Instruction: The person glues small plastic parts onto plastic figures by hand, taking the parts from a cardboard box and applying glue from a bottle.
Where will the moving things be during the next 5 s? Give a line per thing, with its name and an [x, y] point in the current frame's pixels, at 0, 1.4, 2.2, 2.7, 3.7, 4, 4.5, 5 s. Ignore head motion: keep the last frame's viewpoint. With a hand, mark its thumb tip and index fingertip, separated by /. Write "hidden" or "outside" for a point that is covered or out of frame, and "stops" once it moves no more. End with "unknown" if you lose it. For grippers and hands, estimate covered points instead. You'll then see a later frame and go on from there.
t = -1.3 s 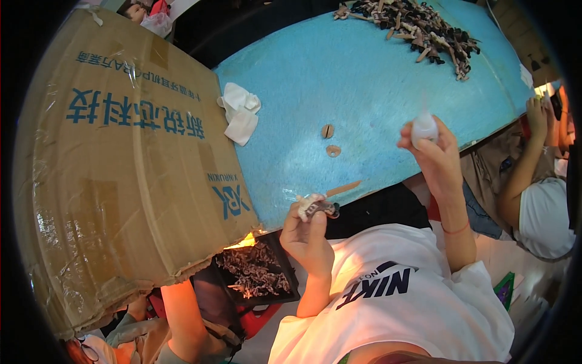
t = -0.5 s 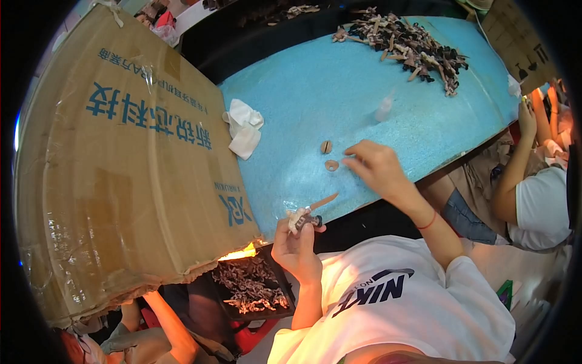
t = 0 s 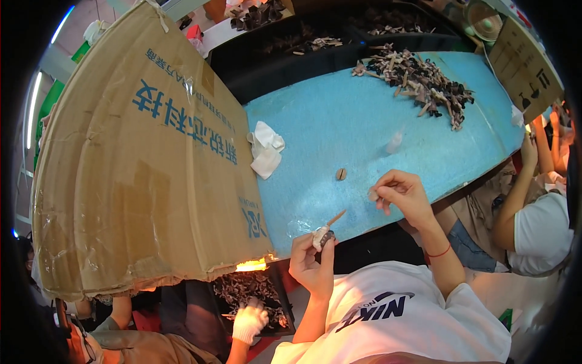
plastic figure with tan sword: [323, 238] [347, 230] [355, 228] [361, 226] [351, 218] [354, 217] [353, 221] [361, 225]
small tan plastic disc: [374, 195] [359, 231] hidden hidden hidden hidden hidden hidden
left hand: [325, 242]/[319, 237] [340, 235]/[338, 227] [352, 244]/[350, 215] [360, 246]/[364, 216] [344, 226]/[348, 207] [330, 224]/[354, 206] [328, 223]/[349, 211] [346, 240]/[362, 215]
right hand: [377, 192]/[374, 191] [363, 233]/[366, 225] [370, 234]/[369, 221] [374, 236]/[366, 179] [368, 222]/[364, 170] [368, 227]/[371, 200] [371, 235]/[369, 214] [380, 238]/[382, 220]

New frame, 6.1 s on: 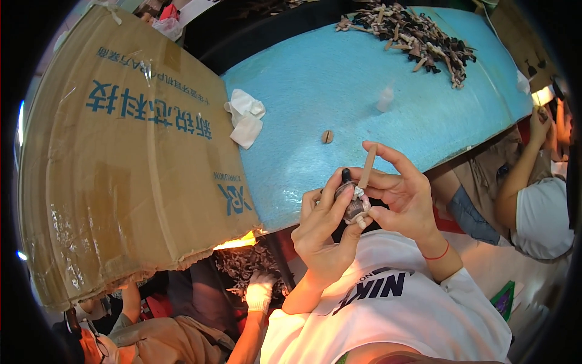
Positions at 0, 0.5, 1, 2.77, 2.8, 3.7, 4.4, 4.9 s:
plastic figure with tan sword: [354, 202] [358, 197] [374, 186] [379, 186] [380, 186] [385, 189] [389, 196] [382, 187]
left hand: [363, 217]/[350, 186] [362, 212]/[350, 183] [383, 209]/[366, 178] [393, 209]/[379, 176] [394, 208]/[380, 176] [398, 210]/[386, 177] [392, 212]/[390, 182] [385, 204]/[382, 174]
right hand: [367, 212]/[369, 145] [367, 204]/[368, 140] [383, 187]/[388, 131] [391, 190]/[399, 127] [393, 190]/[401, 128] [398, 192]/[408, 129] [402, 201]/[413, 141] [396, 196]/[403, 135]

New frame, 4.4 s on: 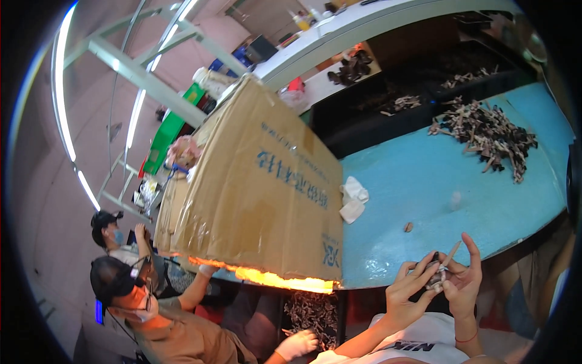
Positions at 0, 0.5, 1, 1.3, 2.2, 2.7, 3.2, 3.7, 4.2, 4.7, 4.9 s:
plastic figure with tan sword: [436, 276] [433, 269] [436, 268] [435, 271] [416, 289] [397, 292] [393, 284] [379, 284] [383, 283] [381, 278] [384, 275]
left hand: [437, 290]/[438, 264] [434, 283]/[435, 259] [437, 281]/[436, 256] [435, 285]/[431, 259] [419, 306]/[408, 283] [397, 303]/[394, 280] [402, 294]/[392, 270] [350, 283]/[375, 271] [358, 276]/[382, 273] [356, 269]/[385, 267] [358, 270]/[391, 268]
right hand: [444, 281]/[466, 236] [441, 277]/[459, 231] [443, 273]/[460, 229] [441, 275]/[460, 230] [420, 292]/[444, 241] [405, 298]/[424, 244] [402, 293]/[418, 240] [394, 300]/[399, 263] [392, 298]/[396, 276] [386, 293]/[391, 276] [392, 287]/[396, 274]

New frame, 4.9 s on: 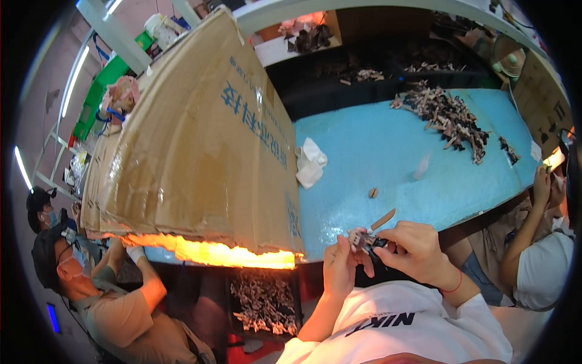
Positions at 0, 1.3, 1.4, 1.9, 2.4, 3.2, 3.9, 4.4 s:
small translucent glue bottle: [422, 167] [422, 167] [422, 167] [422, 167] [422, 167] [421, 170] [439, 238] [432, 267]
plastic figure with tan sword: [366, 241] [471, 133] hidden hidden hidden hidden hidden hidden
plastic figure with tan sword: hidden hidden hidden [487, 134] [418, 228] [362, 240] [363, 244] [363, 247]
left hand: [333, 238]/[366, 235] [387, 260]/[401, 268] [389, 260]/[403, 268] [406, 256]/[417, 263] [403, 240]/[412, 231] [359, 242]/[362, 236] [367, 249]/[358, 234] [363, 252]/[356, 237]
right hand: [379, 254]/[384, 239] [471, 144]/[472, 132] [473, 142]/[476, 128] [485, 132]/[482, 127] [420, 212]/[414, 216] [420, 179]/[425, 165] [438, 251]/[437, 237] [414, 286]/[432, 263]

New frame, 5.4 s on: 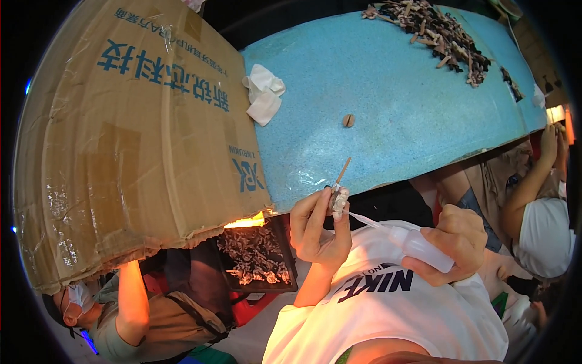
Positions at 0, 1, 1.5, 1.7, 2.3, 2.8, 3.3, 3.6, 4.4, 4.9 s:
small translucent glue bottle: [423, 248] [434, 244] [430, 243] [432, 244] [436, 244] [422, 250] [423, 246] [428, 240] [466, 171] [437, 125]
plastic figure with tan sword: [337, 200] [337, 206] [337, 205] [337, 205] [338, 206] [339, 205] [337, 206] [338, 205] [309, 194] hidden
left hand: [336, 208]/[326, 190] [337, 209]/[325, 192] [340, 209]/[328, 192] [340, 209]/[325, 192] [343, 209]/[328, 194] [345, 208]/[328, 193] [345, 209]/[328, 192] [346, 209]/[329, 193] [312, 193]/[311, 182] [317, 178]/[312, 156]

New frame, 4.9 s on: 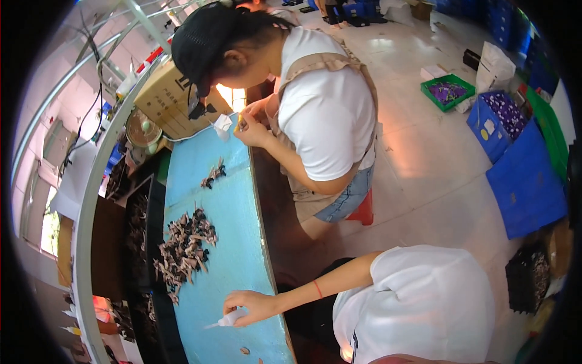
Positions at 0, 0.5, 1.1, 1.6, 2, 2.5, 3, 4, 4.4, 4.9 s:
small translucent glue bottle: [231, 318] [213, 287] [214, 292] stops
small tan plastic disc: [245, 350] [245, 350] [245, 350] [245, 350] [243, 348] [241, 345] [239, 342] outside stops
right hand: [236, 326]/[227, 317] [217, 294]/[213, 287] [233, 292]/[223, 288] [234, 327]/[230, 329] [252, 354]/[244, 354] [235, 339]/[231, 336] [238, 341]/[235, 343] outside stops

